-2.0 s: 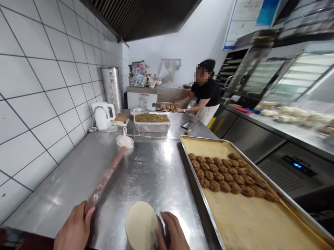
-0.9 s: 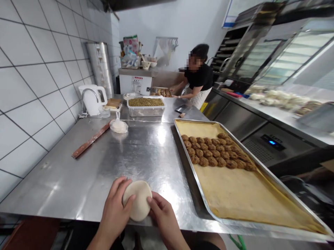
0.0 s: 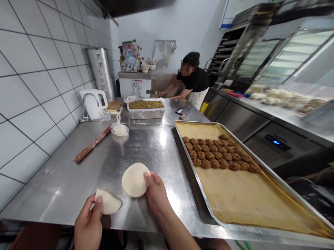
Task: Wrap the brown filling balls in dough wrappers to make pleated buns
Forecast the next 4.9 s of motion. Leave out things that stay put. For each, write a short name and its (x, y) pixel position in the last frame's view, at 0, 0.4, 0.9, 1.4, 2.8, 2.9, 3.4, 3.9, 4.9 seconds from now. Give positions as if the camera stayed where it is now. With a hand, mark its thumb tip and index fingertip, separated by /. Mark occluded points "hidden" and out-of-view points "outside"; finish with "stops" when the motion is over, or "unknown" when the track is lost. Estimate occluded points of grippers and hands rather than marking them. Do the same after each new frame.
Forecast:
stack of round dough wrappers: (136, 180) (129, 164) stops
round dough wrapper: (108, 202) (122, 195) (140, 221) (142, 226) (142, 212) (142, 214) (142, 201) (141, 199) (142, 206)
left hand: (101, 196)/(102, 194) (122, 215)/(129, 205) (136, 204)/(138, 208) (136, 207)/(138, 214) (128, 202)/(126, 197) (125, 202)/(123, 199) (147, 218)/(149, 211) (145, 212)/(147, 210) (140, 204)/(140, 209)
right hand: (145, 171)/(143, 175) (138, 190)/(133, 183) (149, 208)/(141, 211) (152, 209)/(146, 213) (149, 219)/(148, 204) (150, 218)/(148, 202) (150, 210)/(149, 200) (148, 208)/(146, 204) (149, 201)/(145, 198)

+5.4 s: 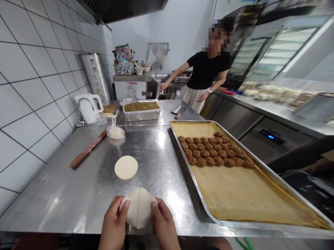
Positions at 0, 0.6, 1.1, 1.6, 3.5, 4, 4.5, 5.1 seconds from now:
round dough wrapper: (130, 208) (119, 205) (116, 196) (146, 218) hidden hidden hidden (138, 202)
round dough wrapper: (146, 207) (147, 201) (150, 170) stops
brown filling ball: (201, 162) (201, 162) (201, 162) (201, 162) (213, 166) (220, 186) (171, 183) (133, 210)
left hand: (131, 200)/(133, 198) (113, 198)/(113, 197) (121, 198)/(120, 190) (136, 204)/(135, 194) (211, 168)/(223, 163) (222, 198)/(234, 185) (175, 190)/(175, 174) (132, 213)/(133, 198)
right hand: (150, 200)/(146, 200) (159, 190)/(154, 196) (151, 182)/(149, 182) (153, 201)/(146, 198) unknown

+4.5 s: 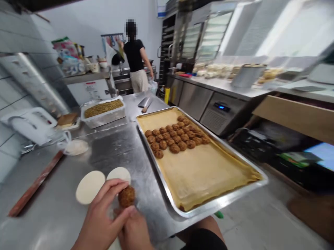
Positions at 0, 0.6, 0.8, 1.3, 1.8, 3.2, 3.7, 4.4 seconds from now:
round dough wrapper: hidden (99, 230) (101, 224) (102, 245) (97, 249) outside (101, 249) (101, 248)
brown filling ball: (127, 196) (73, 246) (86, 235) (90, 234) (87, 238) (89, 241) (91, 240) (92, 238)
left hand: (129, 204)/(127, 185) outside/(86, 232) (99, 241)/(99, 223) (101, 240)/(99, 223) (99, 220)/(103, 223) (98, 232)/(105, 227) (98, 234)/(105, 231) (100, 234)/(107, 227)

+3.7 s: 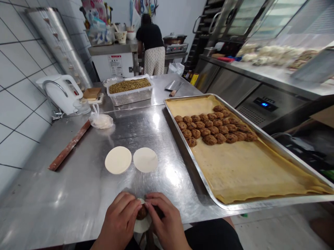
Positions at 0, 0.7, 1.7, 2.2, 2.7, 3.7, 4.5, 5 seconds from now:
left hand: (137, 205)/(143, 205) (139, 206)/(145, 202) (141, 207)/(149, 200) (141, 207)/(148, 204) (140, 209)/(147, 209) (140, 209)/(148, 204) stops
right hand: (148, 203)/(143, 204) (149, 206)/(143, 202) (150, 204)/(143, 202) (150, 209)/(144, 202) (152, 207)/(147, 204) (150, 209)/(143, 204) stops

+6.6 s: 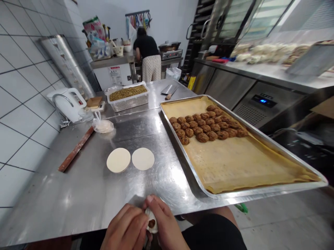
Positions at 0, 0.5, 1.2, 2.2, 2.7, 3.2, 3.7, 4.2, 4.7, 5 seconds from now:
round dough wrapper: (151, 221) (159, 234) (156, 236) (157, 236) (158, 234) (154, 228) (149, 222) (94, 161) (91, 158) (91, 158)
round dough wrapper: (143, 158) (143, 158) (143, 158) (143, 158) (143, 158) (143, 158) (143, 158) (143, 158) (140, 160) (133, 178)
left hand: (142, 221)/(152, 219) (148, 233)/(161, 228) (143, 238)/(153, 232) (144, 242)/(152, 231) (144, 242)/(153, 235) (146, 238)/(153, 231) (144, 228)/(143, 205) (99, 162)/(93, 155) (89, 159)/(82, 152) (121, 178)/(121, 165)
right hand: (148, 195)/(145, 210) (155, 202)/(150, 220) (152, 207)/(143, 214) (153, 206)/(142, 218) (154, 206)/(146, 221) (154, 200)/(147, 225) (154, 194)/(140, 207) (150, 167)/(150, 164) (143, 156)/(144, 155) (133, 168)/(136, 164)

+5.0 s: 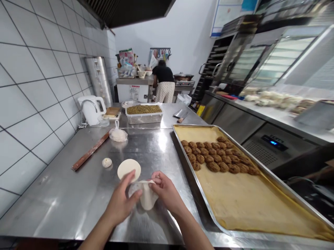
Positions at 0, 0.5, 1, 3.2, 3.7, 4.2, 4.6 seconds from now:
round dough wrapper: (146, 194) (148, 225) (150, 234) hidden hidden (146, 235) (138, 220)
brown filling ball: (213, 167) (213, 167) (213, 167) (222, 175) (221, 176) (156, 195) (132, 226)
left hand: (138, 190)/(137, 177) (148, 210)/(146, 218) (144, 210)/(142, 224) (236, 183)/(226, 172) (237, 184)/(231, 173) (166, 201)/(160, 186) (133, 229)/(134, 213)
right hand: (150, 183)/(152, 180) (155, 211)/(149, 219) (161, 212)/(155, 221) unknown

